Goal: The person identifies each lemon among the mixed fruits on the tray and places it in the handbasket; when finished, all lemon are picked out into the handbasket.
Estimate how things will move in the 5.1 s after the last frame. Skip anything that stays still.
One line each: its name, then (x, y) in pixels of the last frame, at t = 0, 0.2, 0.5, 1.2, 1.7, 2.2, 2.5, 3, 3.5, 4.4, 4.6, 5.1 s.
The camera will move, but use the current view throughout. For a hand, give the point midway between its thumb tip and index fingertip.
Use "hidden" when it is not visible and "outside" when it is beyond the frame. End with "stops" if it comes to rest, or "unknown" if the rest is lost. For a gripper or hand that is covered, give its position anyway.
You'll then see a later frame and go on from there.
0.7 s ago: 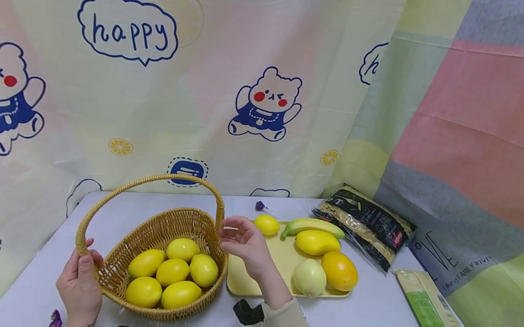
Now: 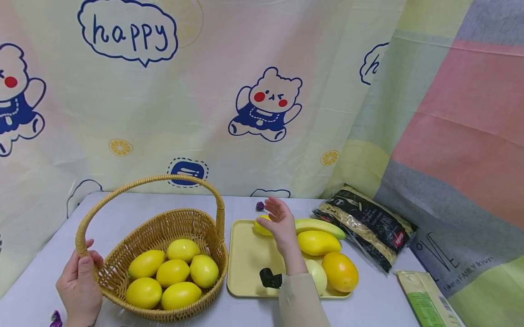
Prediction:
yellow lemon: (264, 226) (264, 226) (264, 226) (262, 233) (258, 237) (257, 229) (259, 215) (253, 221) (208, 257) (182, 270) (185, 269) (191, 268)
right hand: (268, 203) (269, 204) (268, 207) (267, 213) (259, 224) (260, 218) (263, 207) (258, 211) (215, 244) (191, 256) (197, 256) (203, 258)

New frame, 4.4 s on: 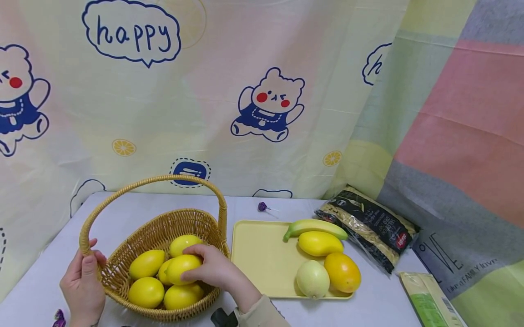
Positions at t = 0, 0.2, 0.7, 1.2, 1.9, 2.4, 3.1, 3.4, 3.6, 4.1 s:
wicker handbasket: (161, 258) (161, 258) (162, 258) (161, 259) (162, 258) (161, 258) (168, 248) (172, 240) stops
yellow lemon: (168, 272) (168, 272) (168, 272) (168, 272) (168, 272) (168, 272) (175, 256) (178, 248) stops
yellow lemon: (184, 270) (188, 269) (193, 268) (190, 268) (199, 273) (199, 273) (199, 265) (200, 256) stops
left hand: (113, 236) (113, 236) (113, 236) (114, 236) (114, 236) (120, 264) (139, 256) (143, 243) (145, 240) (148, 237)
right hand: (194, 256) (199, 256) (205, 258) (204, 258) (225, 234) (237, 247) (229, 249) (228, 241) stops

